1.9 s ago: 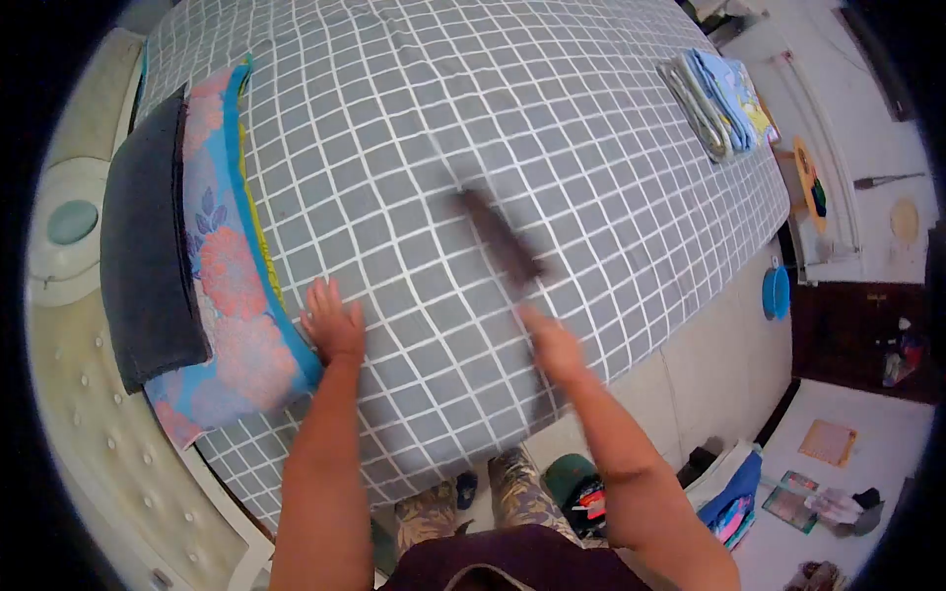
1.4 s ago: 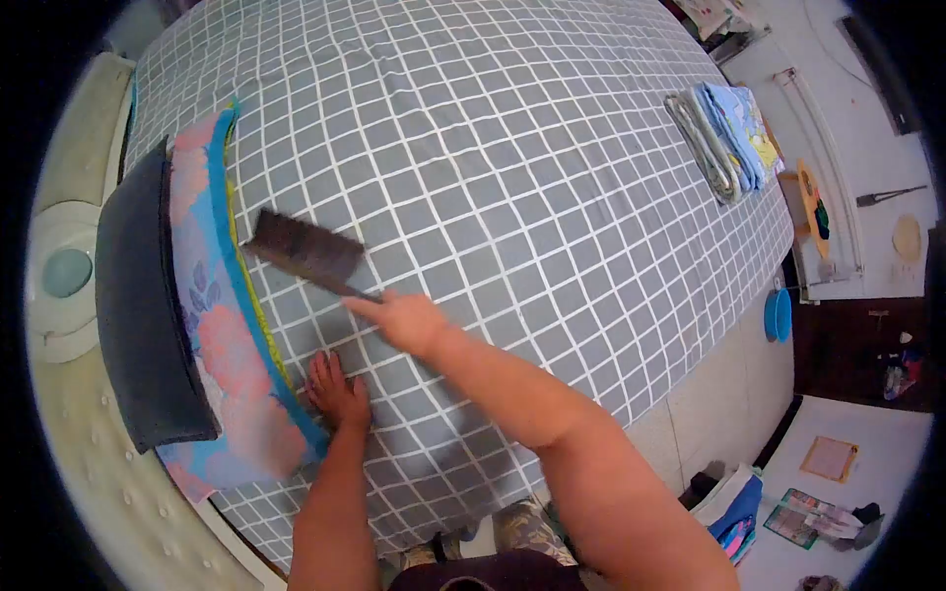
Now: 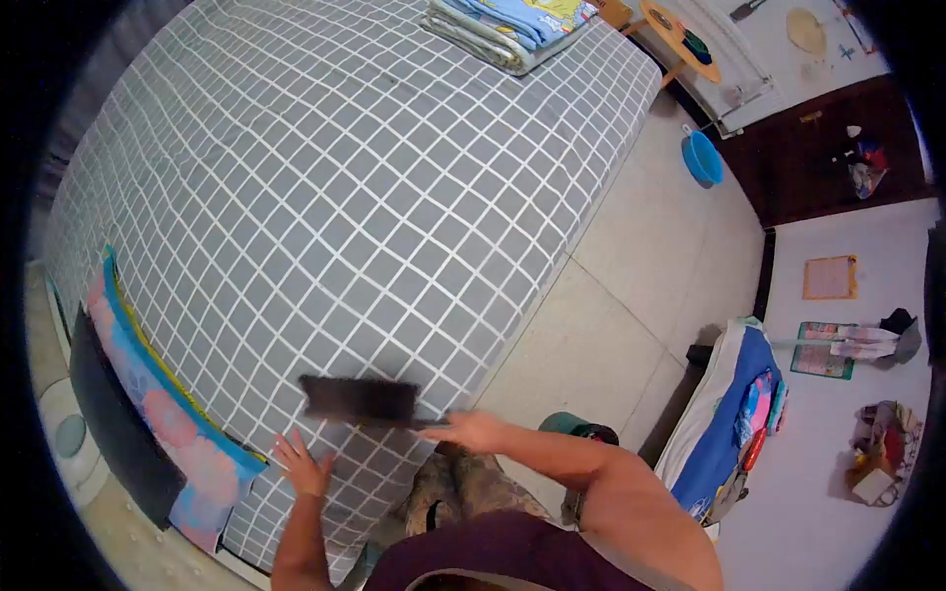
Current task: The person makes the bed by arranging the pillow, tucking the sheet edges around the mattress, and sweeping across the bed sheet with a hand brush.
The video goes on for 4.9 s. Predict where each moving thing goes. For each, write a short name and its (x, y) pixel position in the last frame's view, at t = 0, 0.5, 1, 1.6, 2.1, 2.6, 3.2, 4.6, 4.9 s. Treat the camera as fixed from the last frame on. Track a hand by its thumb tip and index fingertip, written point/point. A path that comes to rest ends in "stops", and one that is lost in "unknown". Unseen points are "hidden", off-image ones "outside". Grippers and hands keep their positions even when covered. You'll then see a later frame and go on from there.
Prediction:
dark brown hand brush: (372, 406) (478, 277) (584, 203) (583, 193) (519, 83) (639, 53) (632, 41) (626, 2) outside
left hand: (320, 454)/(287, 429) (342, 484)/(305, 451) (412, 464)/(376, 452) (574, 238)/(575, 244) (542, 114)/(531, 120) (651, 77)/(641, 76) (646, 58)/(637, 57) (635, 11)/(630, 13) outside
right hand: (461, 425)/(432, 420) (519, 359)/(506, 333) (598, 271)/(585, 249) (676, 255)/(659, 232) (769, 234)/(762, 224) (760, 189)/(754, 190) (741, 121)/(735, 120) (718, 70)/(715, 69) (681, 8)/(677, 8)

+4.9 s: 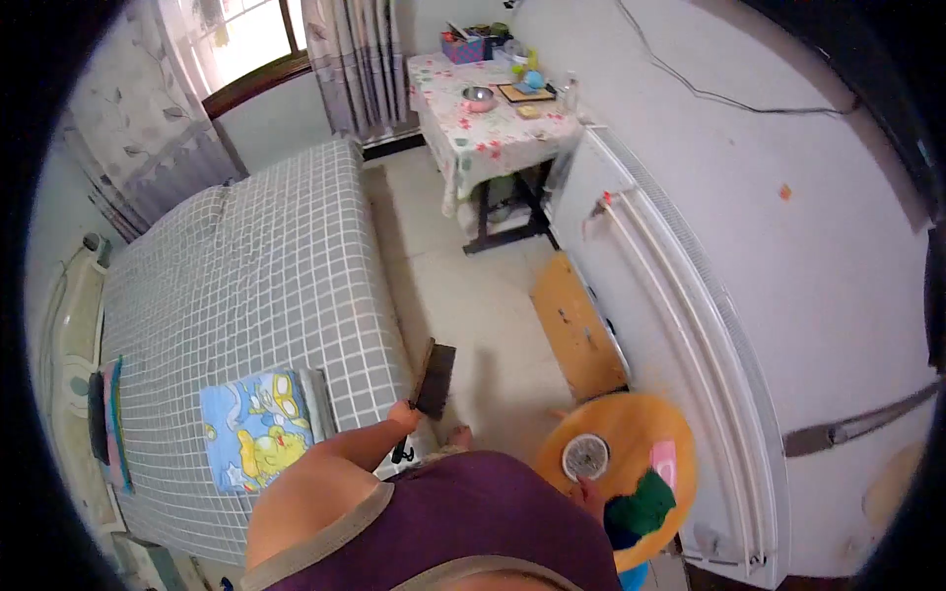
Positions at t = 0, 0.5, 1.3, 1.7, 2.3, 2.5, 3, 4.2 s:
dark brown hand brush: (430, 387) (357, 324) (309, 284) (278, 198) (315, 207) (313, 184) (308, 174) (253, 171)
left hand: (421, 412)/(411, 414) (365, 349)/(359, 356) (322, 292)/(326, 300) (293, 208)/(294, 215) (328, 199)/(332, 200) (328, 178)/(333, 176) (323, 167)/(326, 165) (262, 166)/(265, 163)
right hand: (576, 490)/(578, 481) (555, 361)/(559, 366) (415, 159)/(413, 159) (375, 127)/(372, 128) (334, 93)/(330, 97) (322, 95)/(318, 99) (307, 92)/(304, 96) (238, 102)/(236, 108)

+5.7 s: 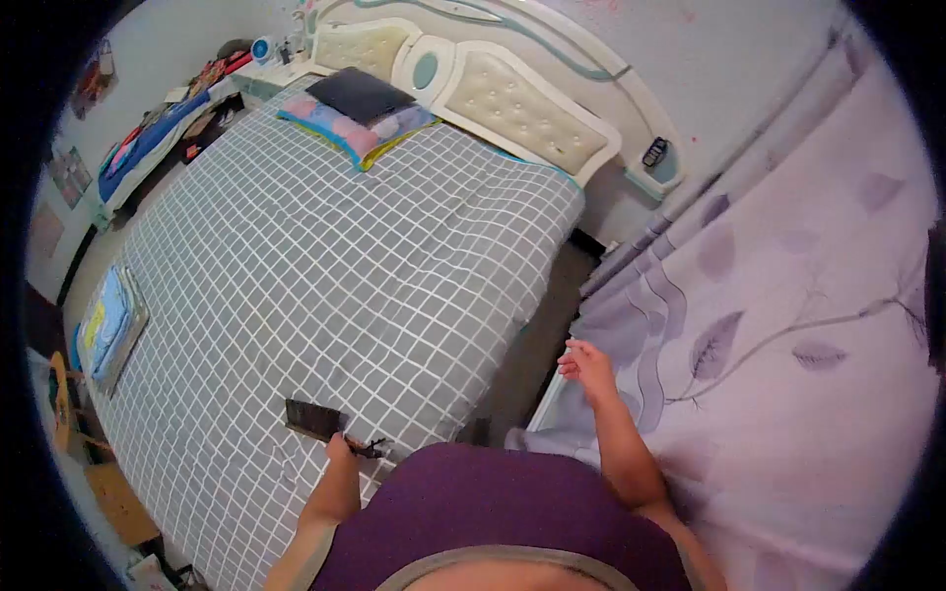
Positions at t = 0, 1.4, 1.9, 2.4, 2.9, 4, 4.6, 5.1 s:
dark brown hand brush: (319, 424) (353, 411) (342, 429) stops
grey checked bed sheet: (281, 273) (281, 273) (381, 184) (431, 148) (438, 136) (449, 129) (426, 139) (427, 132)
left hand: (338, 431)/(342, 436) (417, 380)/(420, 390) (469, 285)/(452, 292) (522, 156)/(508, 157) (503, 158)/(494, 158) (500, 154)/(497, 158) (505, 153)/(499, 158) (473, 133)/(465, 131)
right hand: (573, 349)/(565, 346) (580, 216)/(577, 222) (573, 186)/(576, 188) (567, 181)/(565, 177) (568, 176)/(567, 171) (575, 171)/(581, 173) (568, 154)/(563, 147) (541, 166)/(534, 163)

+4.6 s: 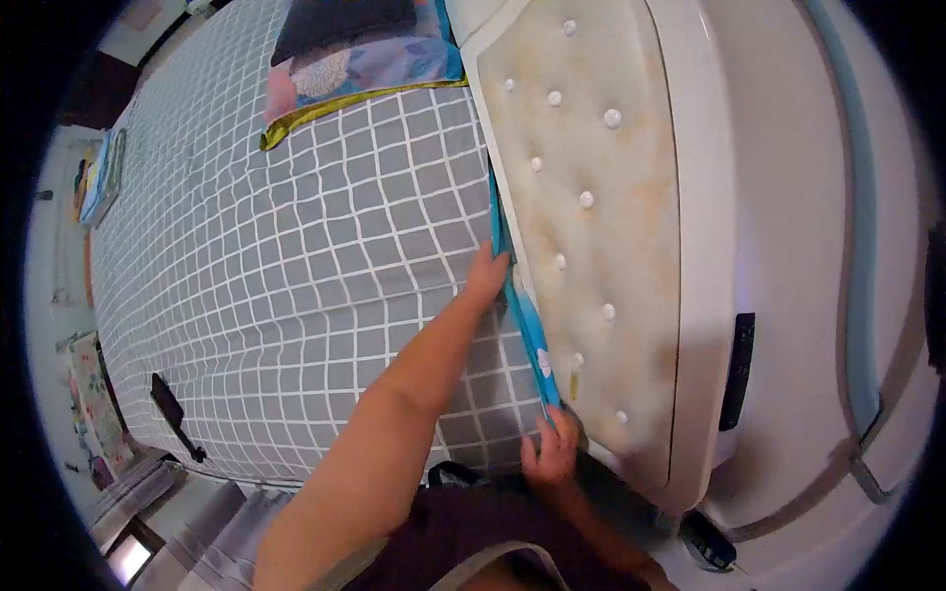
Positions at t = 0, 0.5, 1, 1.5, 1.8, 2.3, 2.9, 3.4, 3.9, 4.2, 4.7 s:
grey checked bed sheet: (222, 236) (226, 219) (222, 225) (228, 193) (220, 184) (221, 169) (220, 167) (222, 168) (224, 188) (233, 195) (238, 220)
left hand: (505, 254)/(496, 248) (481, 164)/(468, 148) (483, 150)/(482, 141) (476, 119)/(466, 98) (464, 83)/(457, 79) (455, 40)/(450, 33) (450, 44)/(445, 36) (459, 49)/(455, 40) (490, 130)/(493, 108) (496, 225)/(491, 191) (505, 237)/(506, 209)
right hand: (532, 434)/(539, 416) (489, 378)/(490, 356) (479, 358)/(485, 333) (478, 297)/(498, 274) (476, 296)/(498, 274) (471, 301)/(493, 275) (471, 299)/(493, 277) (472, 301)/(494, 278) (473, 299)/(494, 275) (473, 299)/(494, 276) (471, 364)/(495, 335)

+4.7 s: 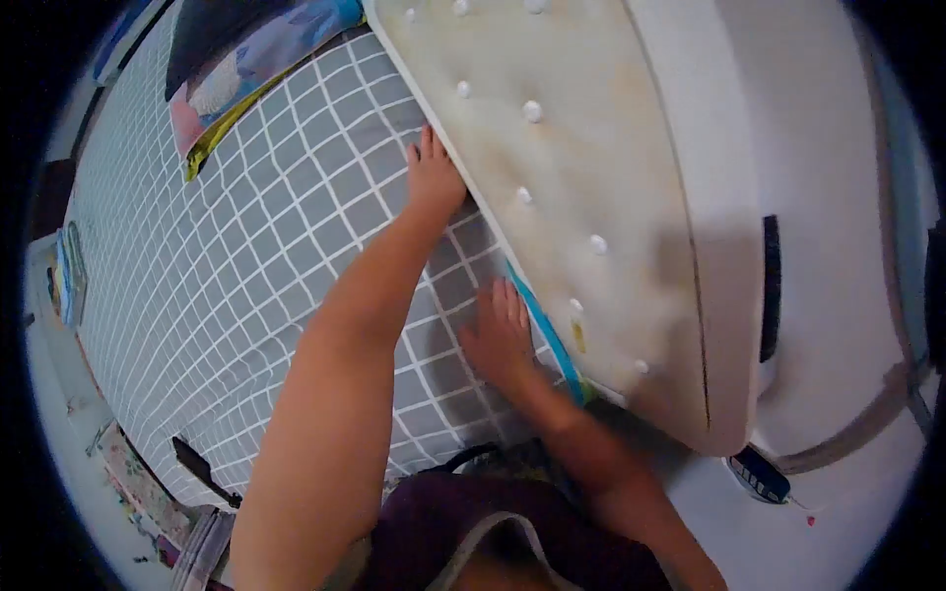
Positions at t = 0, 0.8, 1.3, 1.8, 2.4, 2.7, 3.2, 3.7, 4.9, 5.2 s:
dark brown hand brush: (197, 467) (197, 467) (197, 467) (197, 467) (197, 467) (197, 467) (197, 467) (192, 474) (244, 237) (208, 431)
grey checked bed sheet: (185, 259) (160, 293) (161, 350) (138, 343) (133, 359) (133, 362) (125, 373) (127, 360) (128, 342) (115, 351)
left hand: (466, 172)/(457, 141) (514, 387)/(511, 347) (324, 483)/(324, 475) (311, 482)/(323, 468) (326, 494)/(334, 493) (281, 479)/(260, 472) (300, 509)/(277, 496) (221, 490)/(227, 490) (345, 455)/(340, 448) (329, 463)/(327, 460)
right hand: (468, 330)/(485, 287) (507, 374)/(524, 336) (545, 420)/(559, 391) (554, 409)/(568, 394) (548, 420)/(556, 396) (371, 438)/(342, 405) (427, 478)/(399, 450) (419, 487)/(402, 453) (273, 287)/(272, 272) (238, 415)/(218, 403)

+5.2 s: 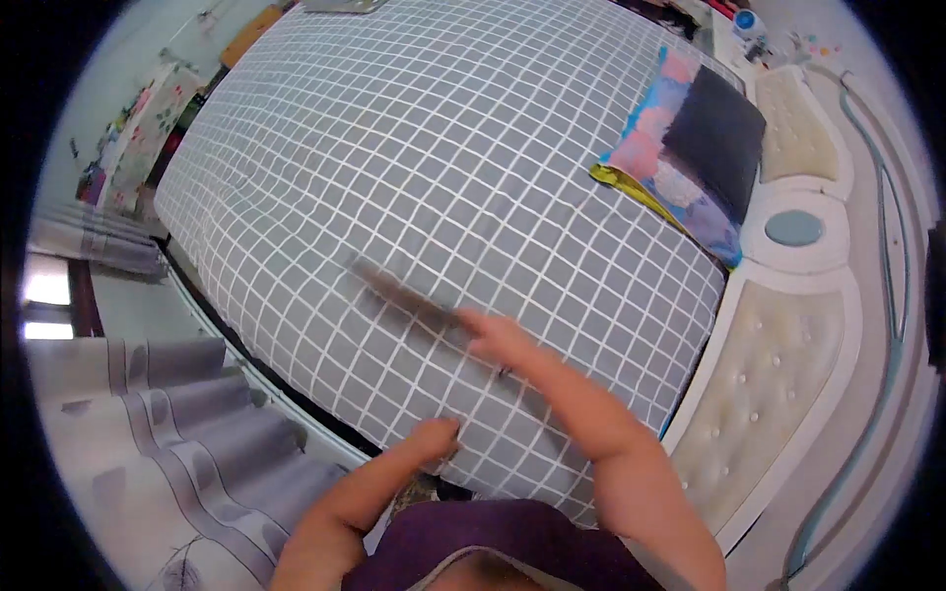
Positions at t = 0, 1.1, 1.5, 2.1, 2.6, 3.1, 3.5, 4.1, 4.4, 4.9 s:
dark brown hand brush: (415, 301) (352, 228) (331, 230) (373, 289) (487, 270) (498, 239) (528, 201) (645, 239) (609, 475) (534, 541)
grey checked bed sheet: (429, 126) (373, 125) (382, 124) (445, 121) (515, 136) (547, 166) (573, 182) (605, 231) (462, 148) (462, 148)
left hand: (452, 434)/(447, 429) (363, 337)/(363, 352) (366, 340)/(367, 353) (363, 339)/(371, 349) (476, 319)/(468, 300) (484, 274)/(481, 252) (523, 239)/(516, 215) (629, 278)/(635, 264) (587, 442)/(611, 447) (499, 512)/(526, 507)
right hand: (481, 343)/(468, 310) (394, 265)/(391, 247) (376, 264)/(376, 250) (399, 355)/(410, 341) (543, 422)/(562, 404) (618, 472)/(642, 467) (622, 466)/(645, 463) (579, 511)/(608, 500) (575, 507)/(604, 501) (586, 525)/(613, 517)

